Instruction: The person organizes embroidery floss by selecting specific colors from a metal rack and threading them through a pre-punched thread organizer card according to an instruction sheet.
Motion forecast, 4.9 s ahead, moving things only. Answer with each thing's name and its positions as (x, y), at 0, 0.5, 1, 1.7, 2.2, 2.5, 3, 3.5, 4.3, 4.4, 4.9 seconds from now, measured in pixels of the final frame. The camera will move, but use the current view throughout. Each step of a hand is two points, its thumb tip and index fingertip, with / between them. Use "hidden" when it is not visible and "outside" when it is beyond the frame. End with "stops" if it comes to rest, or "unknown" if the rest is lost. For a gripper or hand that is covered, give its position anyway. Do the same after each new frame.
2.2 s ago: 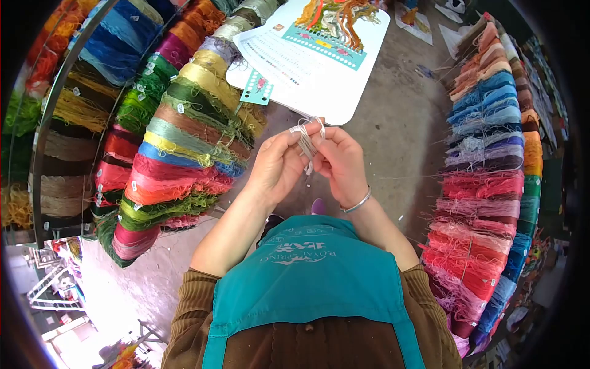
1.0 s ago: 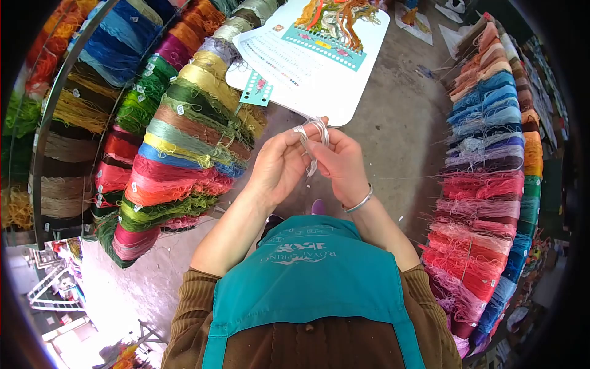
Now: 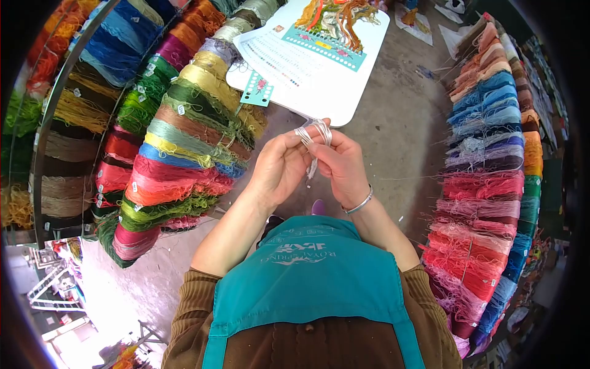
white embroidery floss bundle: (312, 138) (313, 136) (315, 130) (264, 143) (86, 133) (64, 103) (67, 101) (34, 128) (445, 178) (462, 155) (451, 125)
left hand: (296, 133)/(321, 127) (297, 131)/(320, 126) (294, 131)/(318, 123) (252, 145)/(272, 139) (145, 195)/(146, 182) (127, 197)/(128, 187) (127, 199)/(127, 190) (128, 199)/(127, 190) (266, 129)/(277, 117) (341, 133)/(355, 122) (440, 137)/(438, 140)
right hand: (314, 146)/(310, 140) (316, 146)/(311, 138) (320, 140)/(319, 141) (274, 141)/(267, 149) (66, 52)/(62, 58) unknown

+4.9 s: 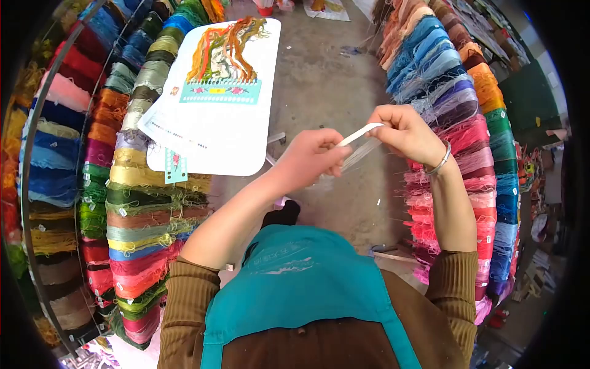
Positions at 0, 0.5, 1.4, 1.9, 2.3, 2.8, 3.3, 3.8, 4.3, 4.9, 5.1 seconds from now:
white embroidery floss bundle: (358, 136) (317, 80) (230, 73) (229, 81) (227, 79) (227, 80) (227, 77) (225, 80) (164, 118) (175, 135) (177, 141)
teal organizer card with colored threads: (221, 89) (221, 89) (220, 94) (223, 102) (225, 100) stops
left hand: (348, 155)/(349, 157) (318, 84)/(318, 81) (170, 100)/(176, 101) (176, 98)/(180, 101) (179, 95)/(181, 94) (172, 119)/(176, 120) (170, 107)/(178, 106) (186, 99)/(185, 100) (145, 156)/(142, 151) (178, 130)/(173, 134) (184, 128)/(179, 132)
right hand: (372, 133)/(372, 139) (303, 101)/(284, 57) (172, 80)/(172, 82) (180, 90)/(182, 91) (180, 89)/(181, 90) (183, 97)/(183, 96) (179, 101)/(183, 96) (177, 95)/(175, 94) (171, 93)/(178, 96) (184, 98)/(179, 97) (185, 99)/(182, 98)

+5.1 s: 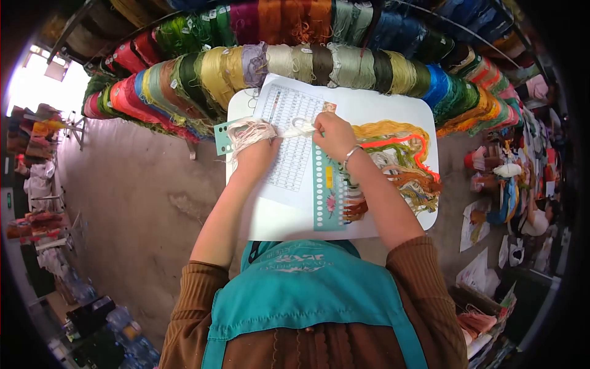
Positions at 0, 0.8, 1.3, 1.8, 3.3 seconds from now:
white embroidery floss bundle: (263, 133) (261, 134) (237, 132) (248, 95) (260, 112)
left hand: (277, 140)/(272, 134) (271, 137)/(267, 134) (242, 133)/(237, 133) (237, 84)/(236, 91) (257, 177)/(264, 166)
right hand: (318, 131)/(319, 128) (322, 134)/(323, 131) (312, 137)/(316, 125) (320, 129)/(327, 119) (332, 131)/(339, 116)

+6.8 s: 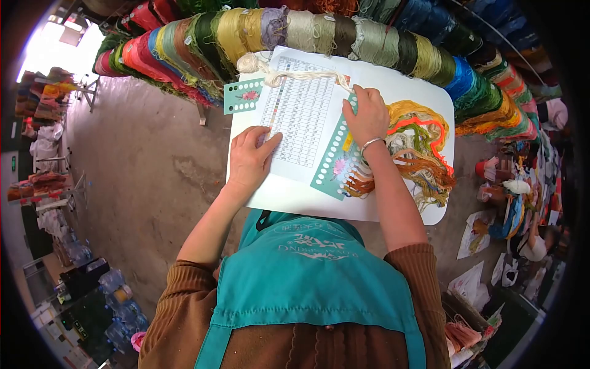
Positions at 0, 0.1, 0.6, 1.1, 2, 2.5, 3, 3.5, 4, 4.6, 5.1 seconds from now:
white embroidery floss bundle: (275, 75) (275, 75) (275, 75) (275, 75) (273, 73) (274, 73) (275, 71) (316, 80) (219, 99) (146, 173) (216, 146)
teal organizer card with colored threads: (347, 145) (347, 145) (350, 142) (343, 146) (360, 157) (364, 166) (369, 168) (397, 159) (390, 154) (353, 148) (341, 150)
right hand: (348, 103)/(357, 90) (348, 103)/(357, 90) (369, 109)/(377, 98) (374, 121)/(381, 114) (381, 123)/(385, 119) (382, 128)/(383, 118) (384, 129)/(378, 114) (412, 125)/(408, 113) (403, 117)/(400, 107) (373, 120)/(383, 111) (205, 164)/(207, 160)

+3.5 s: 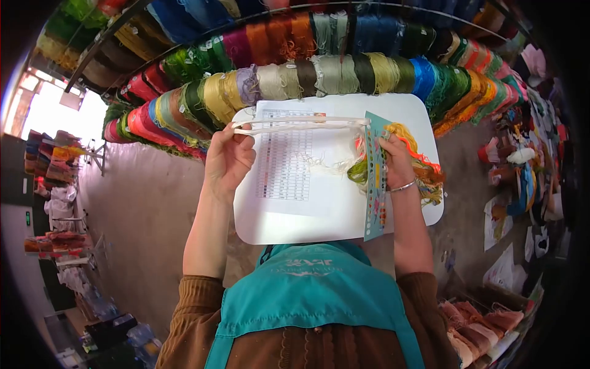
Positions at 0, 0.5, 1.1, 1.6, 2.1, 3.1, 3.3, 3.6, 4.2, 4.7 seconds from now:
white embroidery floss bundle: (290, 125) (218, 156) (165, 226) (222, 195) (227, 205) (217, 200) (215, 200) (214, 202) stops
teal organizer card with colored threads: (378, 173) (369, 170) (337, 174) (323, 179) stops
left hand: (229, 129)/(234, 127) (94, 183)/(98, 179) (129, 209)/(138, 205) (199, 197)/(221, 191) (200, 201)/(222, 197) (197, 207)/(202, 193) (195, 207)/(200, 193) (192, 207)/(198, 194) (188, 207)/(194, 196) (180, 203)/(195, 197)
right hand: (380, 139)/(374, 129) (369, 135)/(365, 126) (344, 145)/(352, 135) (212, 210)/(213, 207) (219, 209)/(218, 209) (209, 209)/(209, 210) (208, 209)/(208, 209) (206, 209)/(206, 208) (209, 205)/(207, 207) (196, 210)/(196, 207)

